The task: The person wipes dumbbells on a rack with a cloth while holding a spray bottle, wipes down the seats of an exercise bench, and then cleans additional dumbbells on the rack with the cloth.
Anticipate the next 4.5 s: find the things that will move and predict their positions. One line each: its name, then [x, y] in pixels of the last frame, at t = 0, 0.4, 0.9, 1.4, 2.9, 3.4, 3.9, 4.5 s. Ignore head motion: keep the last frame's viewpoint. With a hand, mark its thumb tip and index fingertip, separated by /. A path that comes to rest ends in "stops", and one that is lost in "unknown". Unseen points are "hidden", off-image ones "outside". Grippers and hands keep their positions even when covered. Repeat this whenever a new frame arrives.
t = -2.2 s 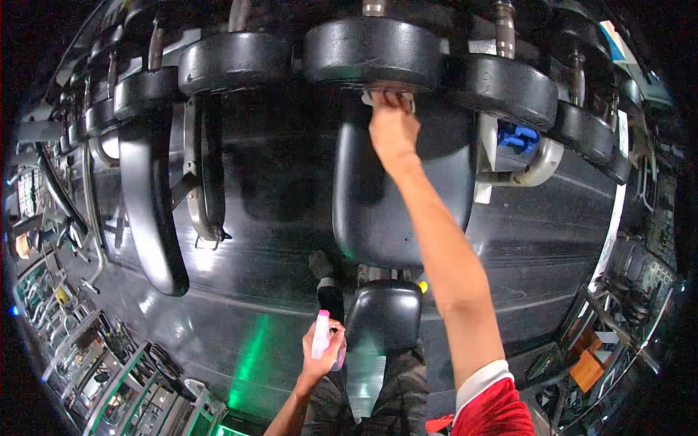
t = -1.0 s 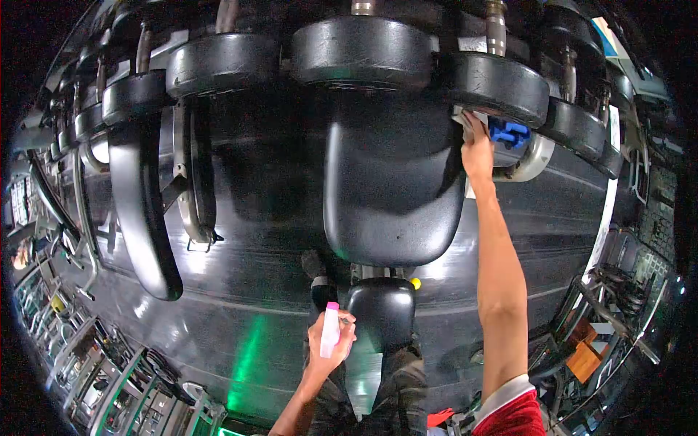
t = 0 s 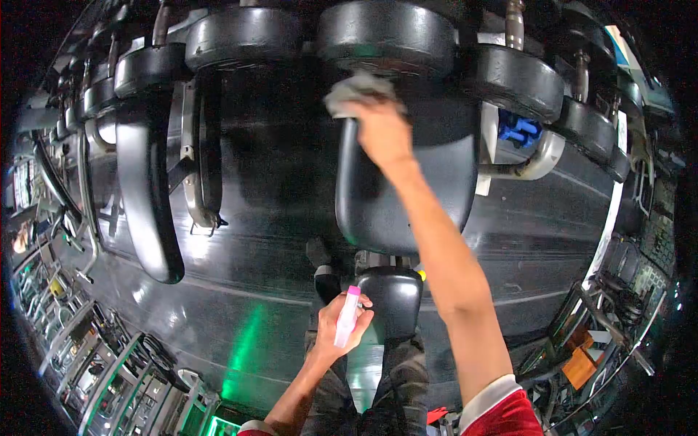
pink and white spray bottle: [348, 319] [344, 324] [341, 333] [332, 339] [341, 342] [353, 330] [349, 329] [340, 337]
gray cleaning cloth: [358, 94] [451, 119] [342, 125] [399, 121] [444, 241] [493, 123] [462, 224] [370, 105]
left hand: [369, 311]/[364, 303] [366, 317]/[361, 308] [362, 319]/[357, 312] [352, 327]/[348, 321] [359, 332]/[356, 326] [372, 322]/[368, 315] [369, 320]/[363, 313] [360, 327]/[356, 319]
right hand: [375, 118]/[358, 107] [462, 144]/[450, 124] [362, 139]/[342, 133] [413, 147]/[401, 131] [463, 254]/[446, 252] [497, 118]/[497, 110] [465, 247]/[467, 226] [363, 132]/[358, 123]

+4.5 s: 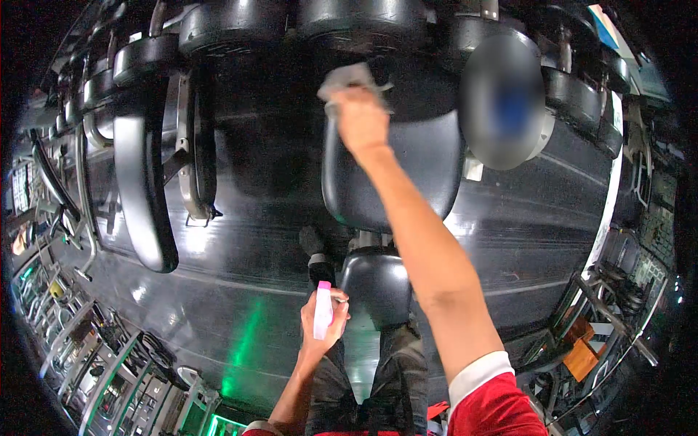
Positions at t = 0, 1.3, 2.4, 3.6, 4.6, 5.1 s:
pink and white spray bottle: [325, 313] [316, 318] [326, 329] [317, 339] [359, 403] [359, 422]
gray cleaning cloth: [351, 84] [361, 118] [434, 171] [456, 188] [488, 389] [460, 435]
left hand: [345, 302]/[341, 295] [337, 309]/[334, 302] [347, 319]/[343, 312] [338, 330]/[335, 323] [373, 404]/[365, 399] [371, 423]/[368, 415]
right hand: [345, 110]/[340, 102] [362, 148]/[352, 131] [430, 196]/[424, 174] [454, 210]/[450, 197] [496, 391]/[490, 386] outside/[463, 431]

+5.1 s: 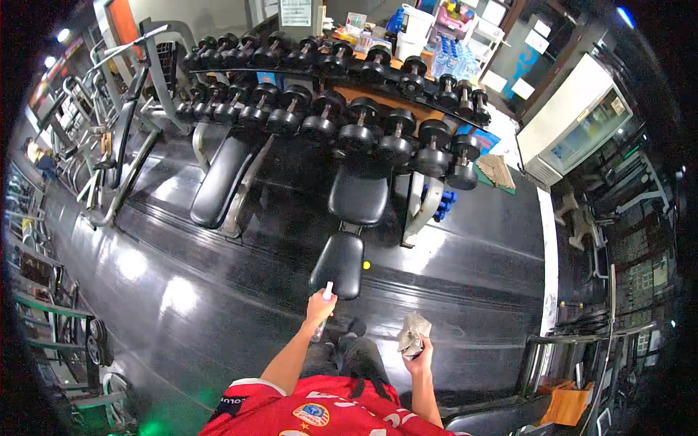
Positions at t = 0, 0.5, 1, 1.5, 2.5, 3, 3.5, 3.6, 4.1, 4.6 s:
pink and white spray bottle: [324, 305] [326, 328] [326, 340] [300, 312] [279, 282] [286, 288] [293, 292] [294, 290] [301, 292] [302, 285]
gray cleaning cloth: [413, 334] [421, 340] [416, 346] [380, 313] [317, 270] [327, 304] [361, 317] [353, 321] [368, 274] [324, 237]
left hand: [334, 296]/[332, 297] [340, 317]/[334, 321] [341, 329]/[338, 327] [314, 306]/[312, 302] [287, 280]/[287, 277] [291, 284]/[292, 283] [299, 287]/[299, 286] [300, 286]/[300, 285] [306, 288]/[306, 286] [308, 282]/[308, 279]
right hand: [422, 334]/[415, 328] [430, 342]/[422, 336] [425, 344]/[417, 339] [388, 309]/[383, 305] [307, 277]/[309, 277] [324, 313]/[324, 308] [362, 313]/[359, 313] [359, 315]/[356, 315] [369, 274]/[372, 273] [324, 242]/[321, 241]

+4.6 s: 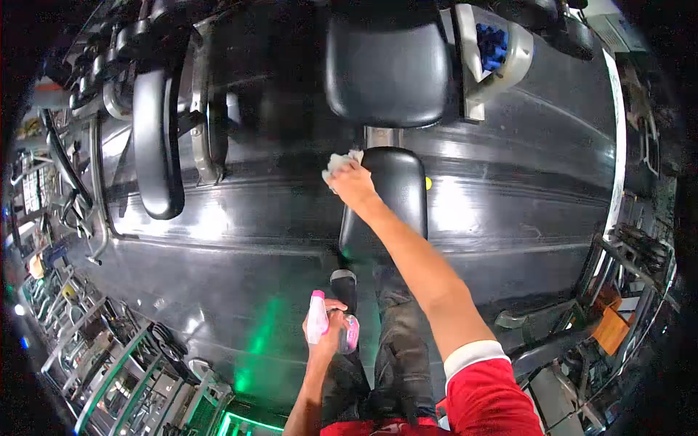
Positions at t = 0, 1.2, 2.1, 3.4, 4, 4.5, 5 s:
pink and white spray bottle: [329, 325] [319, 303] [317, 306] [323, 327] [317, 334] [313, 334] [317, 328]
gray cleaning cloth: [340, 167] [387, 160] [381, 185] [363, 206] [359, 200] [381, 260] [446, 172]
left hand: [338, 313]/[335, 306] [342, 303]/[341, 295] [336, 304]/[337, 295] [344, 324]/[342, 316] [336, 331]/[336, 324] [329, 331]/[329, 323] [332, 323]/[333, 316]
right hand: [343, 178]/[337, 176] [381, 187]/[371, 172] [397, 207]/[385, 195] [378, 224]/[365, 216] [351, 225]/[346, 213] [393, 280]/[384, 271] [450, 198]/[444, 179]

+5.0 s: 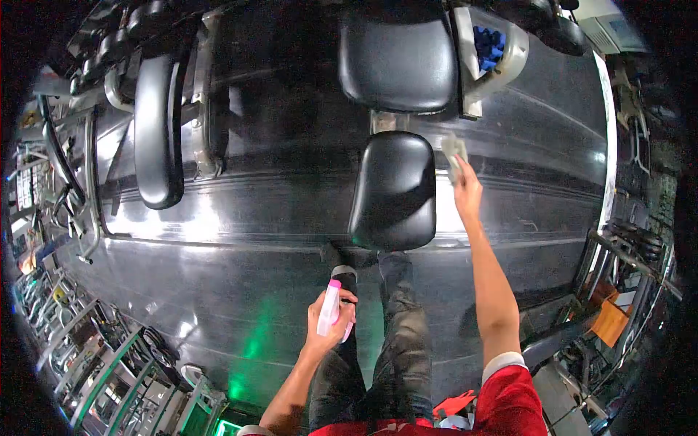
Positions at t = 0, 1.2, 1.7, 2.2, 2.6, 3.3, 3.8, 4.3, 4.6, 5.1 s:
pink and white spray bottle: [333, 312] [325, 313] [310, 325] [327, 339] [368, 412] outside outside hidden hidden hidden
gray cleaning cloth: [454, 156] [386, 185] [418, 186] [393, 222] [445, 331] outside [550, 417] [651, 304] hidden hidden
left hand: [350, 305]/[350, 297] [344, 310]/[344, 303] [330, 325]/[328, 316] [346, 342]/[344, 333] [382, 417]/[382, 408] outside outside unknown
right hand: [458, 181]/[452, 162] [402, 209]/[388, 197] [419, 215]/[410, 202] [403, 247]/[394, 237] [450, 330]/[448, 319] outside/[511, 435] [559, 421]/[556, 409] [657, 313]/[654, 288] unknown

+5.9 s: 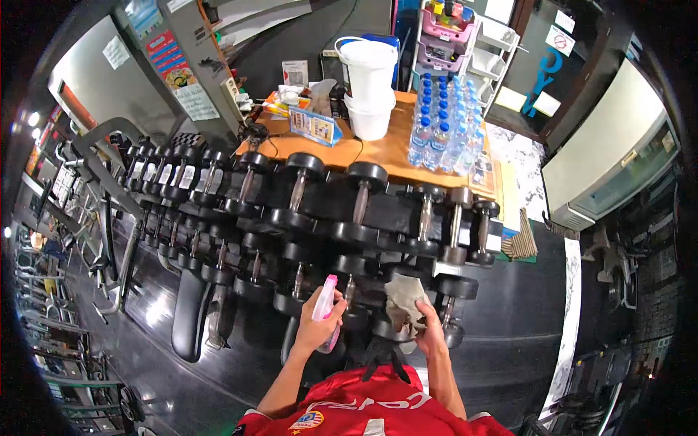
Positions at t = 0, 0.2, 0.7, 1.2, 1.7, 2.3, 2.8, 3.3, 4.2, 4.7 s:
pink and white spray bottle: [326, 312] [340, 263] [356, 200] [352, 212] [352, 227] [349, 238] [350, 239] [351, 231] [347, 242] [321, 245]
gray cleaning cloth: [406, 303] [418, 251] [424, 212] [396, 168] [353, 165] [392, 176] [375, 161] [345, 163] [390, 204] [375, 193]
left hand: [345, 303]/[341, 299] [356, 251]/[351, 248] [371, 184]/[365, 189] [366, 191]/[362, 192] [364, 226]/[360, 218] [363, 232]/[364, 224] [363, 233]/[364, 225] [365, 230]/[364, 224] [363, 233]/[364, 224] [334, 241]/[334, 235]
right hand: [419, 302]/[411, 290] [430, 252]/[421, 245] [435, 209]/[427, 206] [391, 182]/[392, 170] [338, 182]/[338, 179] [393, 182]/[393, 175] [381, 158]/[376, 156] [357, 158]/[349, 158] [389, 204]/[390, 202] [381, 189]/[378, 184]

